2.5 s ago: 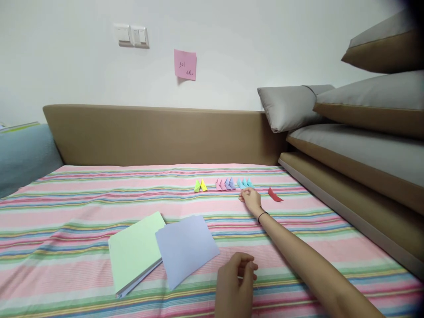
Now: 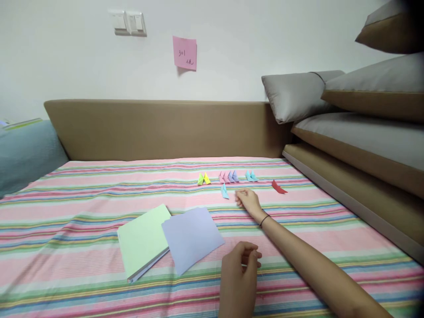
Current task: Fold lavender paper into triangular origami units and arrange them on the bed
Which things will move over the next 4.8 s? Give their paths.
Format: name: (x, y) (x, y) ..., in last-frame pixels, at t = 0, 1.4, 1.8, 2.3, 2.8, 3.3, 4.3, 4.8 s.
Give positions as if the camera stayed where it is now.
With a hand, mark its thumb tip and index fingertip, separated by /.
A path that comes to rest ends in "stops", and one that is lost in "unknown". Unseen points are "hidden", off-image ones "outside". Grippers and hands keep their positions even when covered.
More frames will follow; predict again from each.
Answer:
light blue origami unit: (249, 177) (232, 192) stops
light blue origami unit: (254, 177) (254, 177) (254, 177) (254, 177) (254, 177) (254, 177) (250, 178) (236, 191)

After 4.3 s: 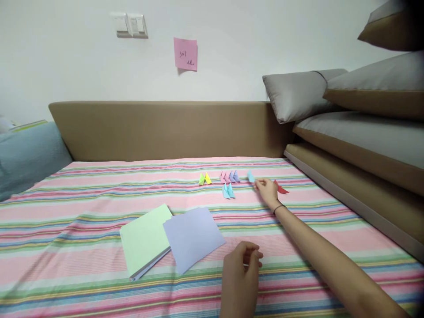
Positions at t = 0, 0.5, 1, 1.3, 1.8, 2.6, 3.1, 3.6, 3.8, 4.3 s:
light blue origami unit: (251, 178) (238, 191) stops
red origami unit: (281, 188) (281, 188) (281, 188) (281, 188) (281, 188) (281, 188) (278, 185) (280, 185) (276, 179) (267, 174)
right hand: (254, 180)/(255, 180) (243, 193)/(243, 197) (241, 193)/(240, 194) (240, 193)/(239, 195) (240, 192)/(240, 197) (239, 193)/(241, 197) (275, 189)/(276, 184) (285, 188)/(286, 188) (279, 182)/(280, 180) (269, 175)/(271, 174)

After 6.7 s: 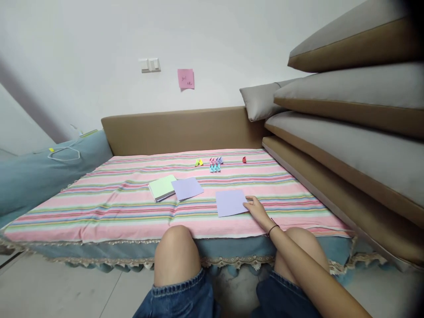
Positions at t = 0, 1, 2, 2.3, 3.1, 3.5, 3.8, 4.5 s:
lavender paper sheet: (232, 202) (231, 203) (227, 192) (227, 192) (227, 192) (227, 192) (231, 199) (232, 203)
right hand: (243, 200)/(243, 197) (242, 192)/(239, 189) (220, 163)/(222, 162) (221, 163)/(222, 162) (221, 163)/(222, 162) (222, 161)/(224, 161) (229, 172)/(229, 171) (240, 219)/(233, 200)

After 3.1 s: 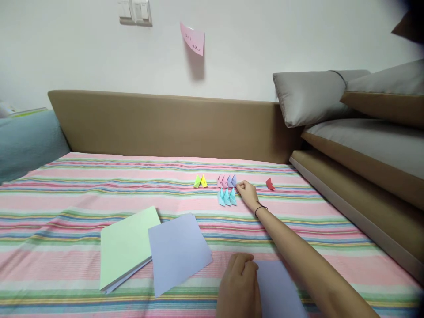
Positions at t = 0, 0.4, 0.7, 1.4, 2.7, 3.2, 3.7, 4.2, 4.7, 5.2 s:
lavender paper sheet: (274, 288) (274, 288) (281, 306) outside outside outside outside outside outside outside
left hand: (249, 275)/(262, 274) (249, 272)/(262, 273) (272, 313)/(269, 278) outside/(280, 314) outside/(274, 307) outside outside outside/(280, 280) outside outside
right hand: (235, 185)/(237, 183) (239, 183)/(240, 183) (261, 217)/(258, 211) outside/(278, 296) outside outside/(300, 311) outside (323, 316)/(315, 315) outside outside

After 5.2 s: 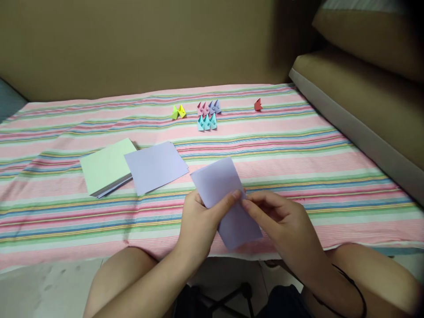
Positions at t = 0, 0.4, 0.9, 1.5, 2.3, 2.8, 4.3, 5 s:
lavender paper sheet: (226, 201) (226, 201) (221, 199) (209, 186) (208, 185) (209, 185) (214, 187) (220, 191)
left hand: (240, 191)/(234, 197) (241, 192)/(236, 197) (232, 186)/(229, 190) (228, 182)/(222, 177) (226, 181)/(218, 177) (225, 181)/(218, 177) (220, 177)/(217, 183) (229, 180)/(224, 186)
right hand: (243, 202)/(239, 206) (242, 203)/(238, 205) (240, 208)/(236, 204) (243, 202)/(242, 205) (244, 203)/(242, 209) (244, 204)/(242, 209) (236, 207)/(229, 205) (235, 204)/(236, 209)

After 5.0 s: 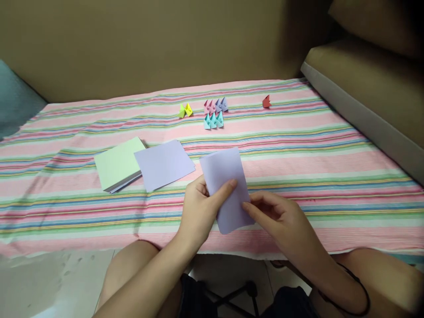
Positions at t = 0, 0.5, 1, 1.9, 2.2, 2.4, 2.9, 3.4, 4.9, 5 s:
lavender paper sheet: (227, 189) (241, 189) (247, 174) (244, 181) (247, 179) (253, 165) (268, 188) (246, 185) (229, 213) (229, 213)
left hand: (236, 179)/(231, 184) (239, 181)/(234, 171) (225, 168)/(226, 174) (218, 176)/(219, 167) (201, 175)/(208, 158) (204, 177)/(207, 150) (225, 192)/(219, 187) (261, 243)/(246, 172) (242, 204)/(233, 199) (245, 206)/(235, 202)
right hand: (242, 203)/(243, 208) (255, 187)/(285, 205) (279, 173)/(271, 179) (272, 183)/(263, 176) (284, 189)/(272, 176) (294, 183)/(277, 170) (304, 202)/(305, 214) (277, 229)/(270, 227) (252, 231)/(254, 215) (257, 228)/(256, 216)

